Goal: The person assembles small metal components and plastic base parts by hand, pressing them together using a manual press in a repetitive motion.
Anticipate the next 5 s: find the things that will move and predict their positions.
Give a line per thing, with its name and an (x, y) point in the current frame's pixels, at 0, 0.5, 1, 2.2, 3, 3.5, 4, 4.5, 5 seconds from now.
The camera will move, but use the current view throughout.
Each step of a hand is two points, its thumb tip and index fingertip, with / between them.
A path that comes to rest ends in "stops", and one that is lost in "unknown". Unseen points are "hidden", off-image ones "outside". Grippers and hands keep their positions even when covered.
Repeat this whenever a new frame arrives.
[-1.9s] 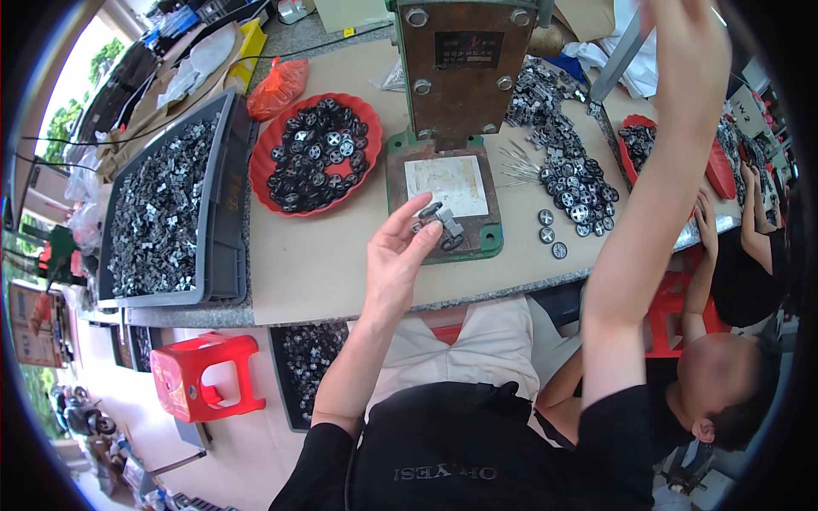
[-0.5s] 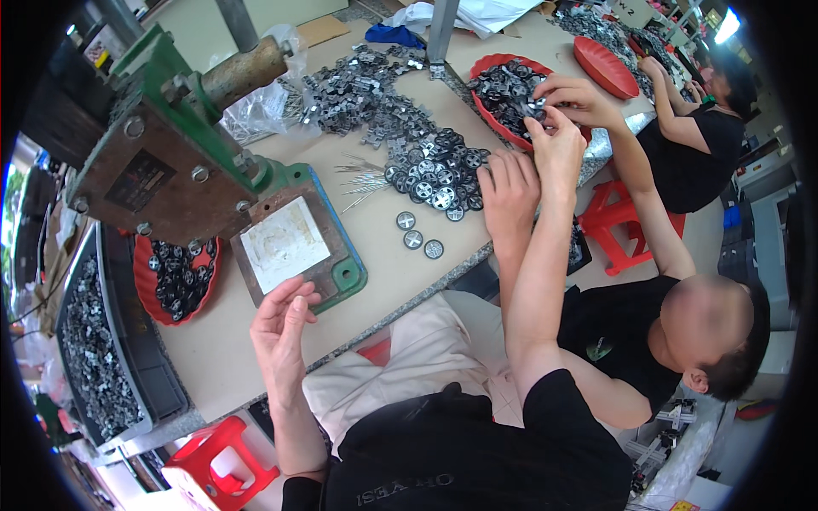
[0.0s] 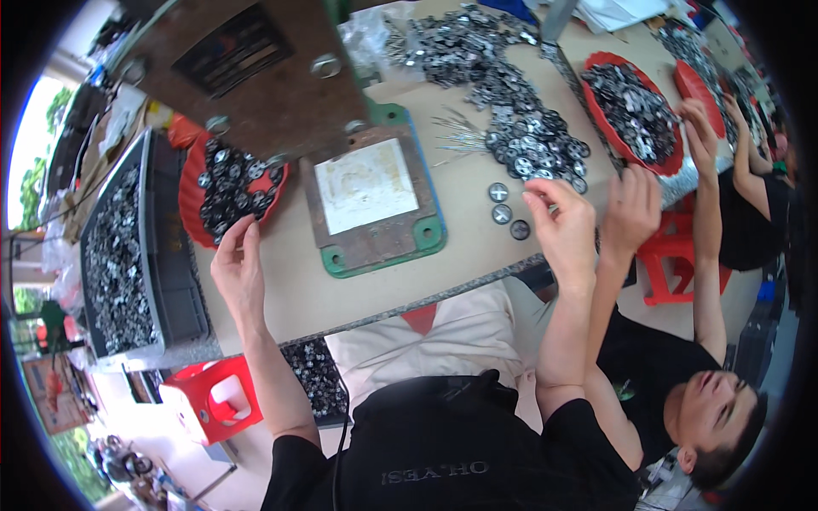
black toy wheel: hidden hidden (244, 199) (394, 291) (401, 298) (398, 293) (398, 298) stops
left hand: (252, 225)/(251, 216) (244, 198)/(237, 193) (249, 200)/(241, 187) (382, 300)/(392, 266) (408, 304)/(404, 273) (401, 305)/(397, 274) (401, 304)/(402, 280) (403, 306)/(404, 288) (404, 304)/(406, 289)
right hand: (529, 193)/(530, 183) (467, 161)/(466, 159) (458, 164)/(455, 160) (430, 294)/(417, 282) (427, 302)/(422, 289) (426, 298)/(423, 286) (517, 238)/(524, 213) (514, 165)/(521, 145) (481, 107)/(473, 86)

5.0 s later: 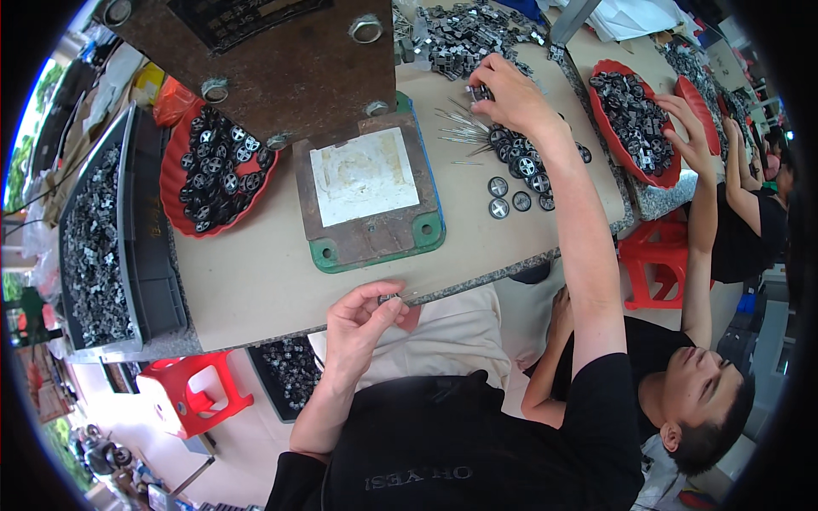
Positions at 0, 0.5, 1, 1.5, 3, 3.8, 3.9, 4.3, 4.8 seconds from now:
thin metal axle: (406, 296) (420, 292) (426, 295) (425, 295) (420, 302) (420, 294) stops
gray plastic gearbox: (479, 93) (453, 260) (444, 275) (442, 276) (418, 291) (401, 284) stops
black toy wheel: (498, 207) (498, 207) (498, 207) (498, 207) (498, 207) (495, 208) (488, 210) (460, 251) (428, 285)
left hand: (393, 302)/(396, 286) (402, 305)/(403, 291) (407, 308)/(407, 296) (405, 309)/(406, 296) (415, 313)/(409, 277) (399, 298)/(399, 276) (398, 299)/(396, 276) (397, 299)/(394, 275) (402, 305)/(391, 276)
right hand: (481, 102)/(474, 79) (455, 245)/(443, 242) (444, 270)/(435, 264) (434, 274)/(435, 268) (427, 308)/(421, 276) (492, 219)/(501, 195) (489, 221)/(496, 196) (463, 263)/(460, 237) (440, 295)/(418, 270)

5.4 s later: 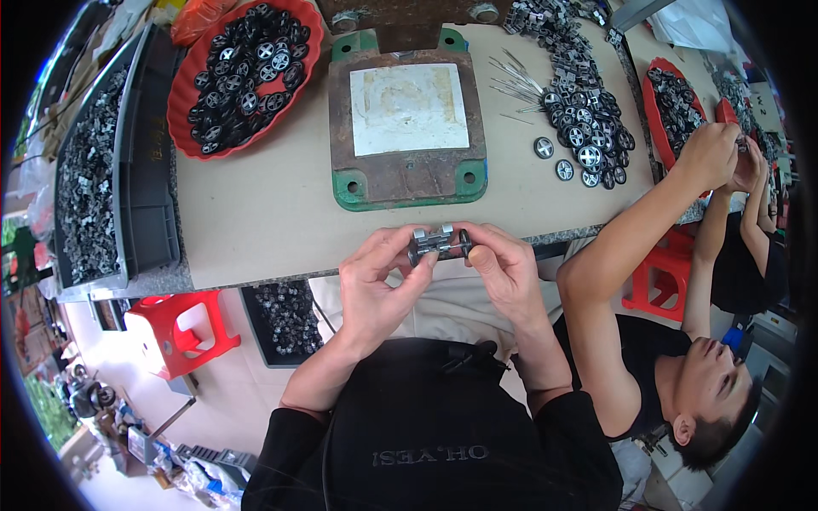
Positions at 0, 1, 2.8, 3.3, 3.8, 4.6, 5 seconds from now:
black toy wheel: (413, 252) (405, 212) (409, 112) hidden hidden hidden hidden
gray plastic gearbox: (436, 240) (397, 188) (394, 98) (391, 92) (398, 109) hidden hidden
black toy wheel: (465, 243) (416, 176) (408, 85) (406, 88) (387, 98) hidden hidden
left hand: (428, 259)/(422, 223) (407, 200)/(403, 168) (415, 106)/(399, 88) (395, 103)/(374, 84) (416, 123)/(407, 99) (267, 133)/(273, 117) (269, 99)/(261, 86)
right hand: (463, 254)/(454, 221) (440, 211)/(435, 178) unknown

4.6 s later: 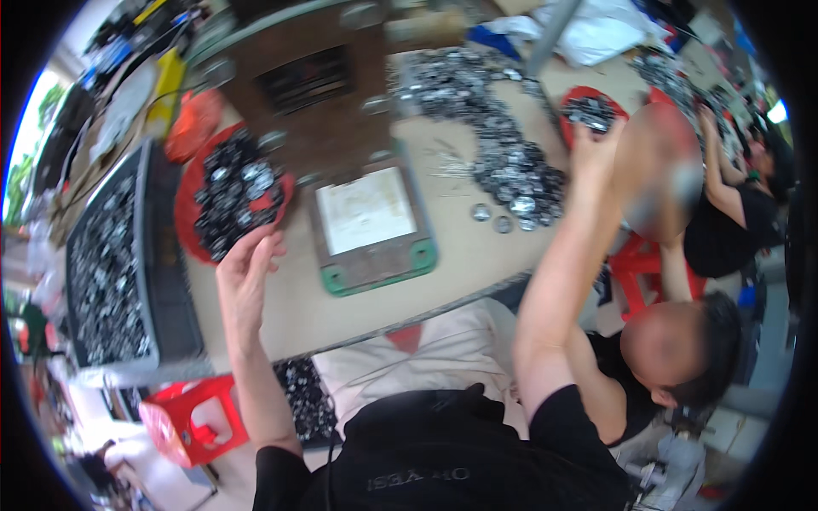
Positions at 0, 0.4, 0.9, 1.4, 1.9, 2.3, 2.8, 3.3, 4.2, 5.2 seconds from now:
black toy wheel: hidden hidden hidden (368, 303) (381, 308) (384, 309) (387, 313) (388, 306) (389, 316) hidden
thin metal axle: hidden hidden hidden hidden (392, 300) (393, 303) (395, 306) (406, 304) (397, 306) (410, 296)
gray plastic gearbox: hidden hidden hidden hidden hidden hidden hidden hidden (455, 107) (428, 280)
left hand: (269, 237)/(271, 224) (265, 208)/(257, 197) (270, 248)/(272, 235) (354, 306)/(366, 280) (367, 314)/(377, 283) (371, 316)/(382, 287) (389, 322)/(381, 297) (390, 316)/(388, 290) (382, 314)/(388, 305) (396, 306)/(397, 295)
right hand: (588, 130)/(625, 120) (528, 164)/(543, 141) (489, 213)/(491, 201) (472, 181)/(468, 174) (401, 292)/(398, 285) (399, 295)/(397, 290) (407, 303)/(414, 297) (415, 305)/(417, 289) (453, 121)/(456, 110) (437, 292)/(434, 269)

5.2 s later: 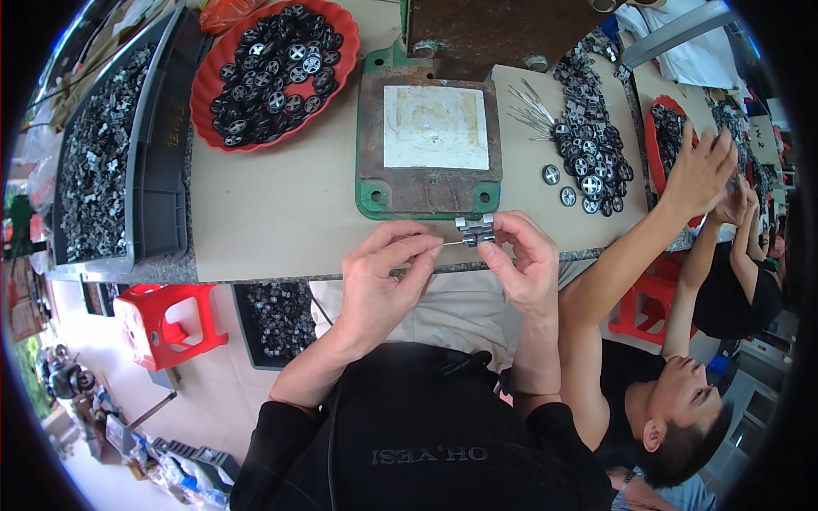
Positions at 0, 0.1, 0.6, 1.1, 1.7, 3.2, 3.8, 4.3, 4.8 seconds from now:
black toy wheel: hidden hidden hidden hidden (430, 249) (413, 250) (417, 254) (417, 251) (434, 223)
gray plastic gearbox: (476, 230) (474, 225) (469, 232) (456, 237) (457, 241) (427, 241) (434, 245) (434, 242) (421, 203)
black toy wheel: (551, 175) (551, 175) (551, 175) (551, 175) (551, 175) (516, 215) (472, 248) (470, 245) (445, 198)
left hand: (433, 250)/(437, 237) (430, 249)/(436, 237) (429, 254)/(435, 241) (433, 258)/(440, 245) (441, 266)/(439, 224) (427, 255)/(430, 237) (436, 261)/(436, 240) (434, 257)/(434, 237) (436, 218)/(435, 184)
right hand: (482, 246)/(485, 219) (476, 245)/(480, 222) (474, 249)/(478, 228) (463, 256)/(464, 230) (460, 256)/(462, 231) (514, 224)/(516, 190) (474, 262)/(463, 230) (462, 257)/(461, 227) (458, 211)/(453, 187)

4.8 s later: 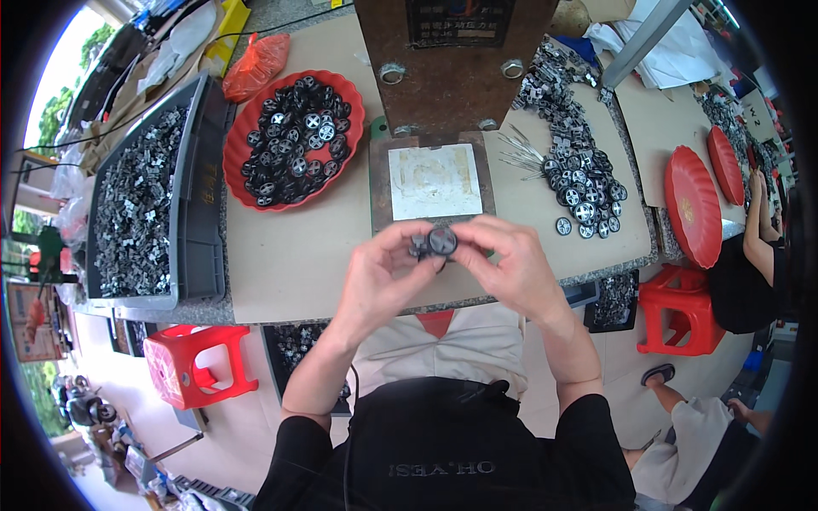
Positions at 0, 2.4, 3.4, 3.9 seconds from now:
gray plastic gearbox: (424, 247) (427, 223) hidden hidden
black toy wheel: (442, 240) (414, 207) hidden hidden
left hand: (439, 259)/(435, 230) (417, 229)/(421, 211) (296, 198)/(297, 190) (313, 169)/(304, 154)

